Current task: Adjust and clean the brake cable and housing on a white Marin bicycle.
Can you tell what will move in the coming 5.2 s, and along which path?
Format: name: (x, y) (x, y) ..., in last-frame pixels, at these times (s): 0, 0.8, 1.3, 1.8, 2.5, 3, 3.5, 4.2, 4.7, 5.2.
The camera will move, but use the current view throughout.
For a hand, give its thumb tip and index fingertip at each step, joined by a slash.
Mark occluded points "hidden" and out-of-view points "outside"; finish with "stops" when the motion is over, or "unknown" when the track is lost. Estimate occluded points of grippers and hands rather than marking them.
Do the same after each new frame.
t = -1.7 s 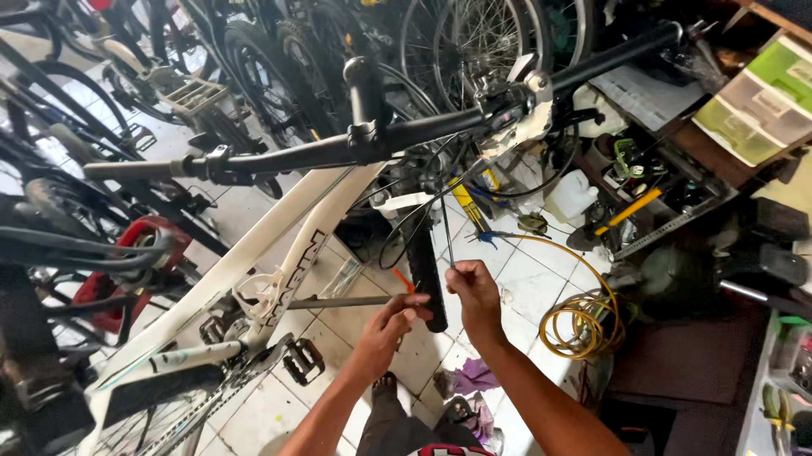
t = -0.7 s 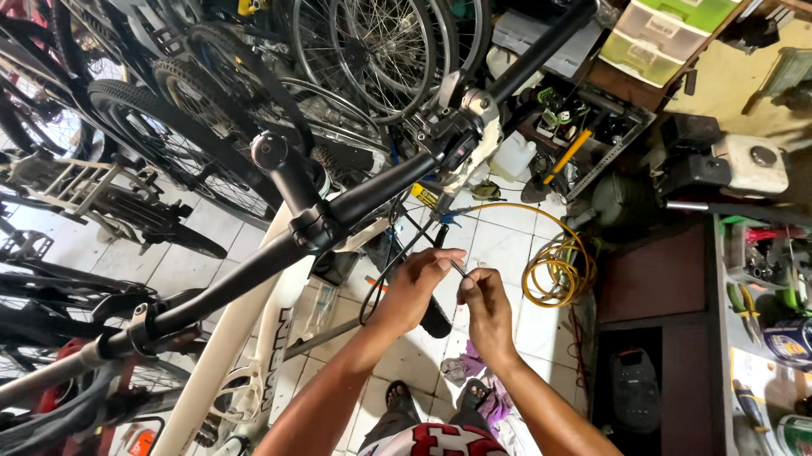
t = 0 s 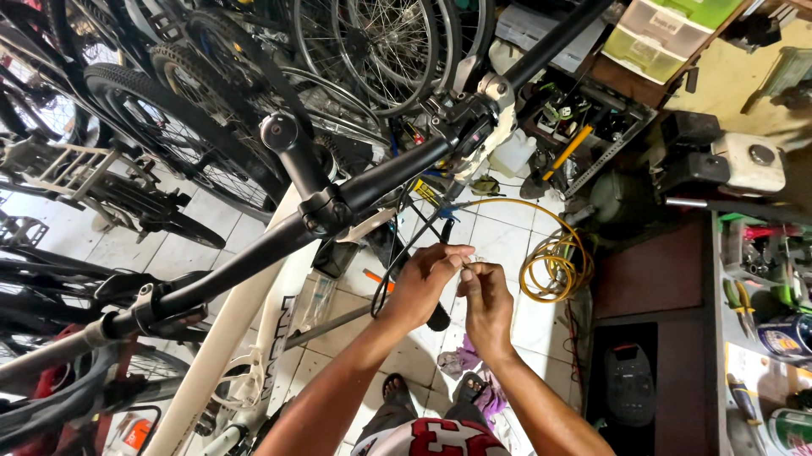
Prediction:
black brake cable housing: (459, 263) (461, 252) (467, 249) (469, 236) (460, 238) (463, 241) (453, 240) (457, 241) (449, 239) (449, 236)
left hand: (459, 261)/(474, 252) (449, 235)/(466, 239) (458, 234)/(470, 234) (461, 217)/(479, 231) (442, 200)/(452, 220) (451, 214)/(467, 233) (444, 211)/(459, 233) (456, 215)/(467, 237) (437, 204)/(451, 218) (436, 204)/(449, 226)
right hand: (469, 270)/(468, 272) (470, 266)/(468, 272) (477, 261)/(486, 258) (479, 244)/(479, 264) (470, 256)/(478, 264) (476, 259)/(481, 258) (466, 250)/(470, 275) (460, 257)/(474, 256) (484, 246)/(473, 269) (464, 257)/(471, 258)

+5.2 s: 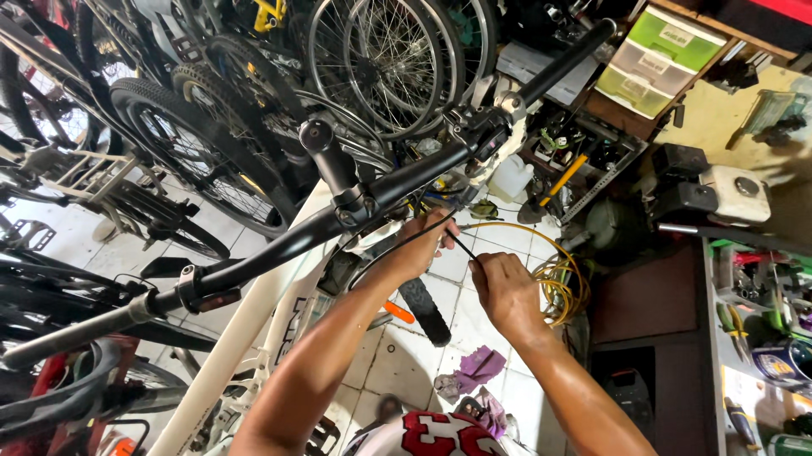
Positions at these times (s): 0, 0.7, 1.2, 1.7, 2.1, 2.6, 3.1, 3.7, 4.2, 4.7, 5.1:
left hand: (446, 213)/(458, 234) (452, 223)/(450, 252) (465, 226)/(466, 254) (449, 209)/(448, 240) (449, 208)/(447, 238) (447, 207)/(448, 238) (447, 208)/(447, 241) (446, 208)/(443, 241) (445, 210)/(447, 239) (446, 222)/(441, 244) (448, 208)/(442, 240)
right hand: (472, 263)/(479, 264) (484, 255)/(491, 252) (476, 240)/(474, 264) (475, 244)/(491, 254) (520, 230)/(503, 236) (476, 251)/(487, 257) (476, 246)/(486, 249) (505, 241)/(494, 249) (483, 250)/(478, 273) (473, 255)/(479, 252) (471, 237)/(474, 259)

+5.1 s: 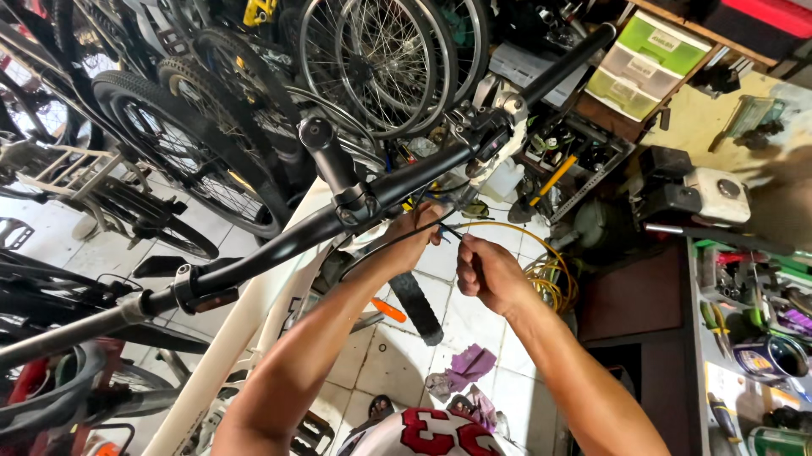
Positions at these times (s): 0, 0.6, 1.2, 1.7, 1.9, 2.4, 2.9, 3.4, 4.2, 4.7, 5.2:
left hand: (442, 209)/(436, 241) (446, 218)/(445, 247) (447, 216)/(443, 248) (451, 222)/(446, 249) (437, 226)/(434, 243) (441, 213)/(432, 243) (439, 208)/(435, 246) (446, 218)/(441, 248) (441, 227)/(430, 200) (457, 244)/(419, 200) (443, 244)/(428, 229)
right hand: (464, 238)/(467, 260) (460, 241)/(460, 260) (463, 239)/(459, 258) (456, 234)/(455, 252) (462, 254)/(468, 264) (459, 262)/(469, 252) (454, 246)/(456, 264) (454, 237)/(452, 253) (455, 245)/(453, 267) (451, 248)/(451, 268) (458, 244)/(454, 266)

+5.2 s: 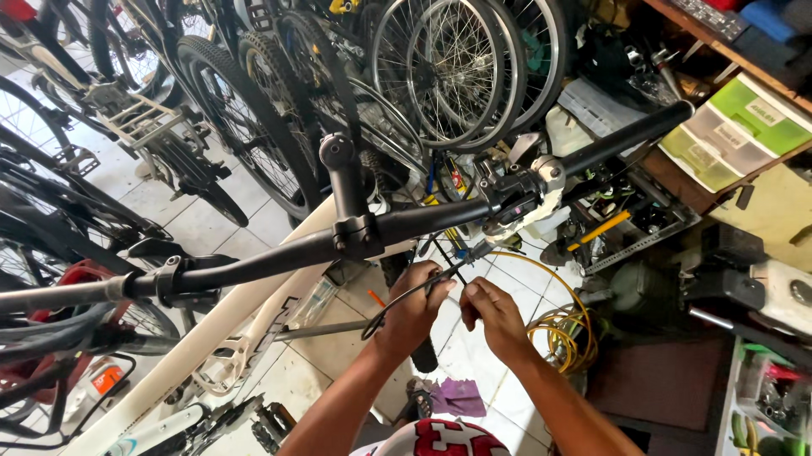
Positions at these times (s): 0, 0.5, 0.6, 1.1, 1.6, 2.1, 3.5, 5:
left hand: (454, 283)/(443, 261) (452, 262)/(447, 273) (453, 258)/(449, 276) (452, 258)/(451, 274) (463, 251)/(462, 272) (466, 251)/(460, 273) (455, 250)/(453, 269) unknown
right hand: (470, 286)/(461, 307) (468, 291)/(458, 308) (462, 293)/(464, 299) (461, 289)/(459, 310) (473, 279)/(481, 286) (471, 284)/(480, 287) (501, 341)/(501, 369) outside

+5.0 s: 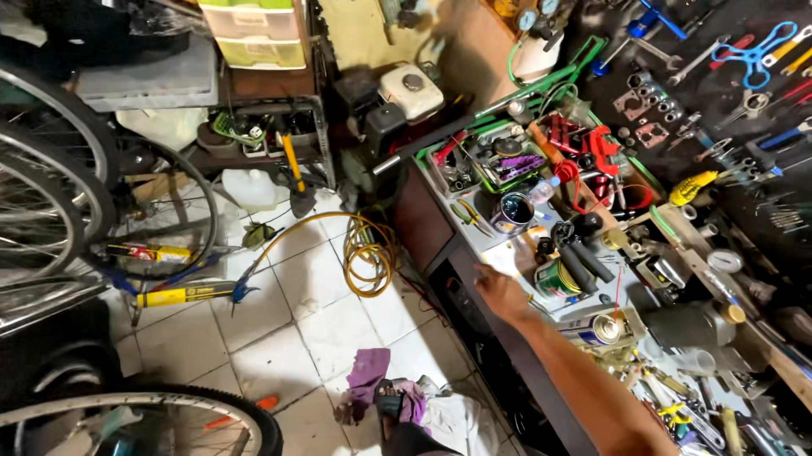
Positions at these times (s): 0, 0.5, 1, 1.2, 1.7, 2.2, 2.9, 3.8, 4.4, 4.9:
right hand: (480, 272)/(485, 280) (517, 228)/(521, 210) (511, 234)/(524, 231) (511, 235)/(522, 233) (391, 264)/(383, 256) outside outside outside outside outside

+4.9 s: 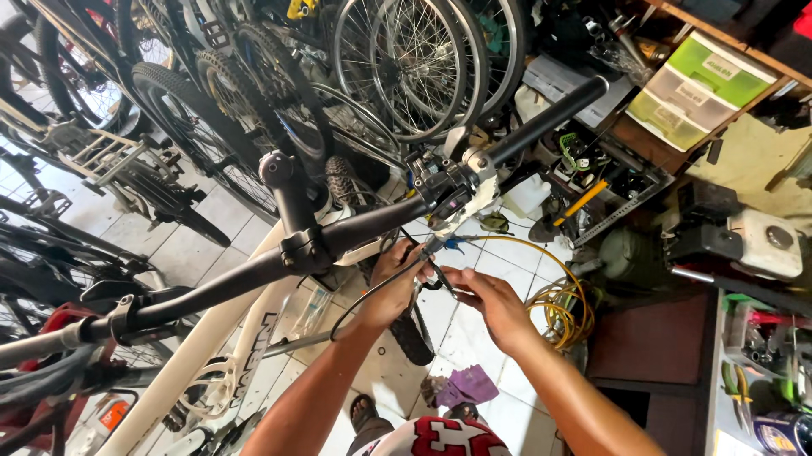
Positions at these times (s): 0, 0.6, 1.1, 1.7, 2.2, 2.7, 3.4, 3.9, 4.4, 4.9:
black brake cable housing: (439, 275) (438, 273) (439, 275) (439, 273) (439, 275) (436, 275) hidden hidden (422, 260) (432, 256)
right hand: (465, 272)/(447, 273) (461, 316)/(453, 286) (470, 291)/(447, 291) (460, 263)/(441, 264) (456, 265)/(445, 290) (477, 279)/(455, 292) (628, 370)/(638, 352) outside (705, 406)/(705, 402) (487, 313)/(464, 302)

